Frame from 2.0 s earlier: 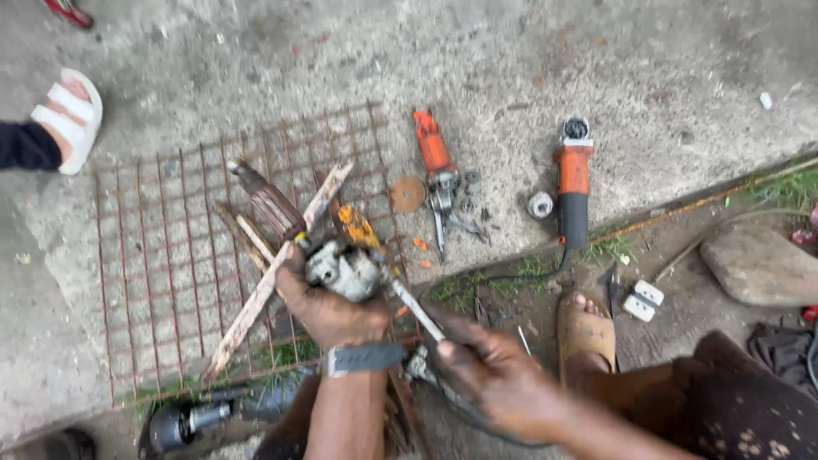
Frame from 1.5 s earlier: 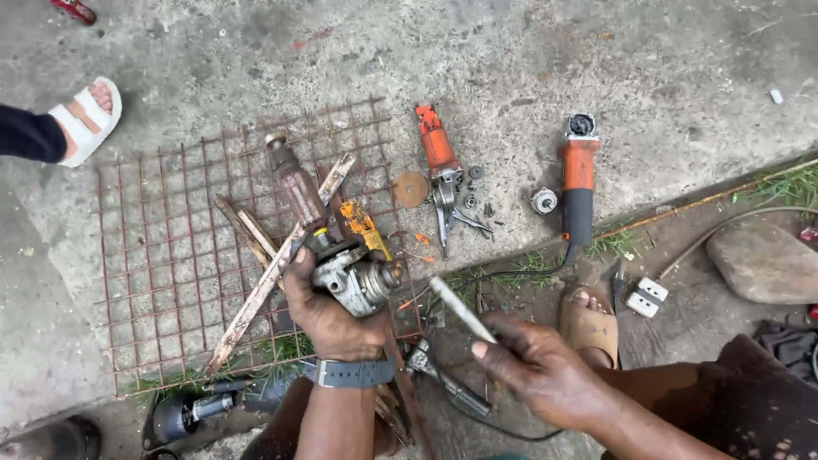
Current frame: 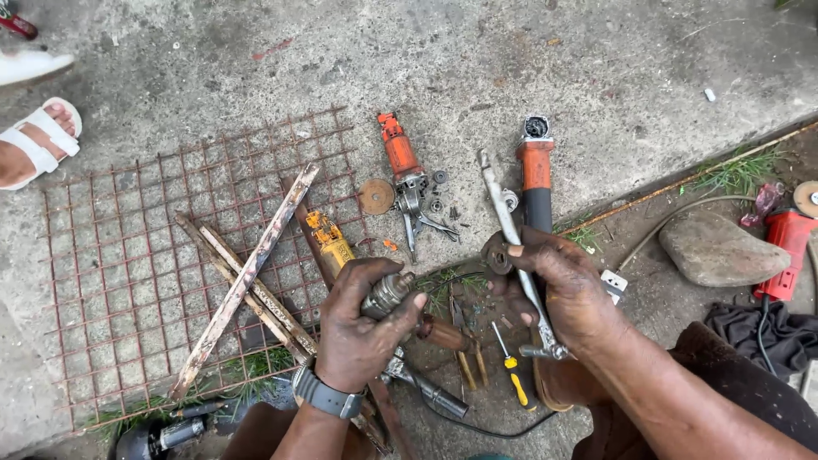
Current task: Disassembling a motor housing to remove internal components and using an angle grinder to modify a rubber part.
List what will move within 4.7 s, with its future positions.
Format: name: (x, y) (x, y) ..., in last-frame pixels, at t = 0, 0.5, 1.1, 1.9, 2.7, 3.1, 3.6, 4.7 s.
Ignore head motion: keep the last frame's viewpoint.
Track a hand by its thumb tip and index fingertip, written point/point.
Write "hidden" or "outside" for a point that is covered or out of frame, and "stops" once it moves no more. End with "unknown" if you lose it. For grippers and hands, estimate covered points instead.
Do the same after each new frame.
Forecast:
metal grinder gear head with armature: (387, 304) (390, 322) (222, 344) (288, 372) (373, 358) (408, 305) (417, 288) (423, 289)
L-shaped steel socket wrench: (516, 253) (513, 270) (533, 263) (471, 199) (469, 207) stops
round metal flange nut: (498, 254) (500, 285) hidden hidden hidden hidden hidden hidden
left hand: (421, 298)/(398, 269) (412, 304)/(399, 289) (201, 311)/(169, 299) (290, 366)/(301, 359) (386, 390)/(359, 332) (322, 312)/(382, 271) (369, 271)/(416, 258) (395, 273)/(410, 275)
right hand: (511, 252)/(501, 263) (513, 279)/(502, 287) (511, 267)/(519, 274) (471, 210)/(480, 200) (417, 419)/(402, 389) (411, 362)/(395, 324) (416, 346)/(420, 307) (456, 285)/(479, 301)

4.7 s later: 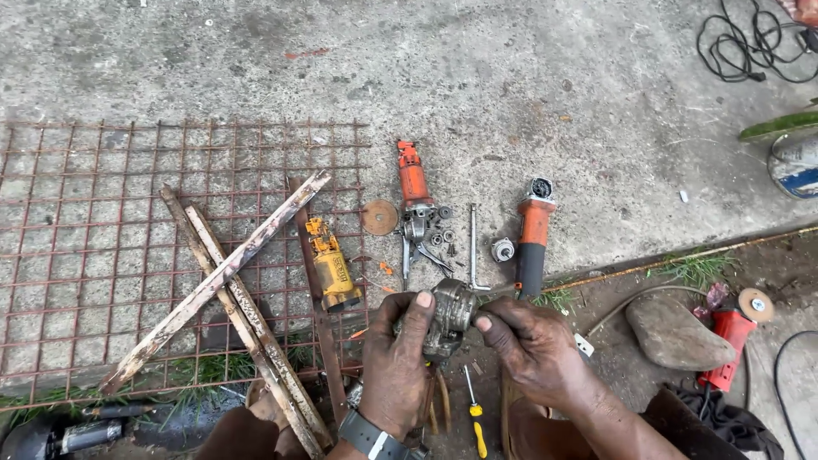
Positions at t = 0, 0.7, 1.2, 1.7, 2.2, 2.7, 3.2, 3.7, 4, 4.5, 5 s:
metal grinder gear head with armature: (446, 319) (475, 314) (493, 299) (481, 314) (485, 309) (522, 300) (599, 288) (579, 290) (568, 291) (578, 301) (554, 301)
left hand: (425, 297)/(431, 302) (455, 296)/(460, 304) (455, 296)/(477, 289) (453, 318)/(427, 305) (458, 308)/(472, 296) (497, 302)/(506, 285) (540, 340)/(526, 317) (433, 261)/(430, 249) (313, 245)/(322, 240) outside (18, 126)/(1, 110)
right hand: (482, 322)/(499, 341) (481, 307)/(479, 273) (522, 286)/(501, 249) (513, 294)/(481, 263) (496, 308)/(489, 266) (545, 281)/(537, 281) (658, 256)/(613, 245) (626, 249)/(586, 243) (605, 252)/(579, 248) (619, 256)/(591, 256) (584, 263)/(551, 268)

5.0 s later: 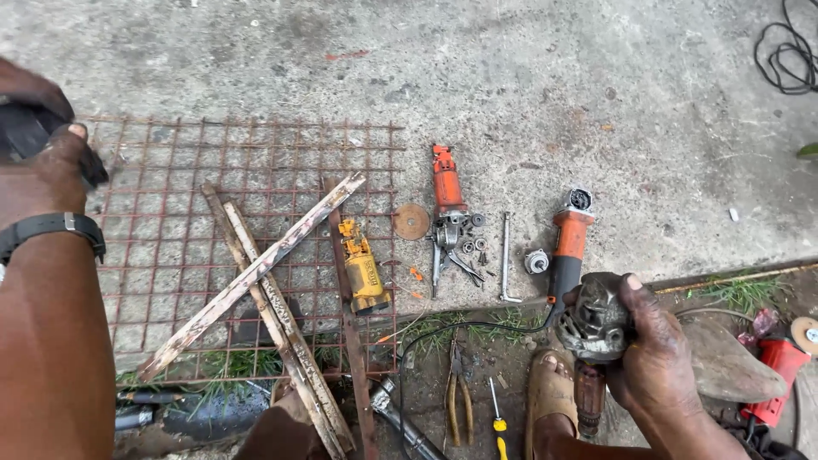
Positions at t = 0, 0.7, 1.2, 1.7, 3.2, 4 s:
metal grinder gear head with armature: (596, 319) (576, 329) (565, 321) (552, 311) (659, 356) (585, 319)
black treaded rubber wheel: (38, 138) (149, 215) (142, 217) (151, 225) (548, 204) (536, 206)
left hand: (82, 121)/(68, 105) (206, 231)/(133, 241) (175, 222)/(104, 235) (157, 215)/(126, 231) (534, 225)/(532, 181) (458, 290)/(473, 285)
right hand: (631, 282)/(593, 285) (569, 318)/(582, 308) unknown

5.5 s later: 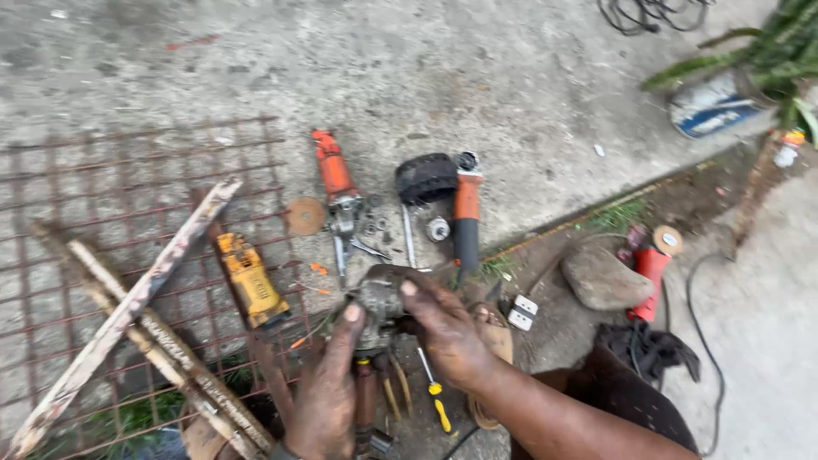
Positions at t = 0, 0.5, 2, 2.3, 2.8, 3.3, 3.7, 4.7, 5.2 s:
metal grinder gear head with armature: (374, 310) (406, 304) (302, 313) (298, 312) (307, 317) (318, 306) (339, 267) (347, 275) (348, 282)
left hand: (360, 309)/(384, 300) (347, 313)/(278, 287) (343, 316)/(392, 331) (344, 317)/(395, 330) (358, 326)/(390, 335) (342, 312)/(301, 307) (327, 280)/(278, 279) (340, 281)/(307, 259) (366, 286)/(305, 249)
right hand: (417, 290)/(392, 273) (401, 298)/(390, 287) (418, 336)/(415, 316) (417, 336)/(414, 318) (431, 315)/(430, 315) (385, 307)/(387, 306) (367, 277)/(368, 270) (372, 274)/(374, 281) (381, 277)/(383, 284)

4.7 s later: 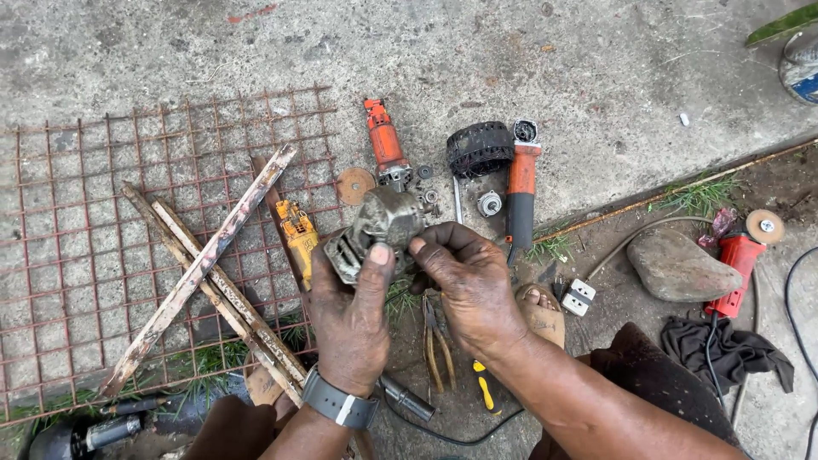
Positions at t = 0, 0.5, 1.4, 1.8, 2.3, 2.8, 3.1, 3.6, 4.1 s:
metal grinder gear head with armature: (377, 233) (379, 240) (331, 265) (289, 273) (405, 228) (399, 192) (385, 193) (356, 188) (356, 188)
left hand: (380, 248)/(349, 225) (406, 255)/(347, 214) (330, 254)/(356, 248) (352, 246)/(344, 246) (226, 238)/(239, 220) (185, 256)/(205, 238) (203, 255)/(214, 236) (223, 255)/(234, 234) (206, 278)/(226, 250)
right hand: (414, 244)/(416, 251) (424, 248)/(426, 256) (393, 320)/(385, 281) (419, 316)/(421, 297) (452, 266)/(464, 269) (431, 230)/(454, 235) (421, 246)/(439, 233) (380, 277)/(376, 268) (344, 240)/(330, 236)

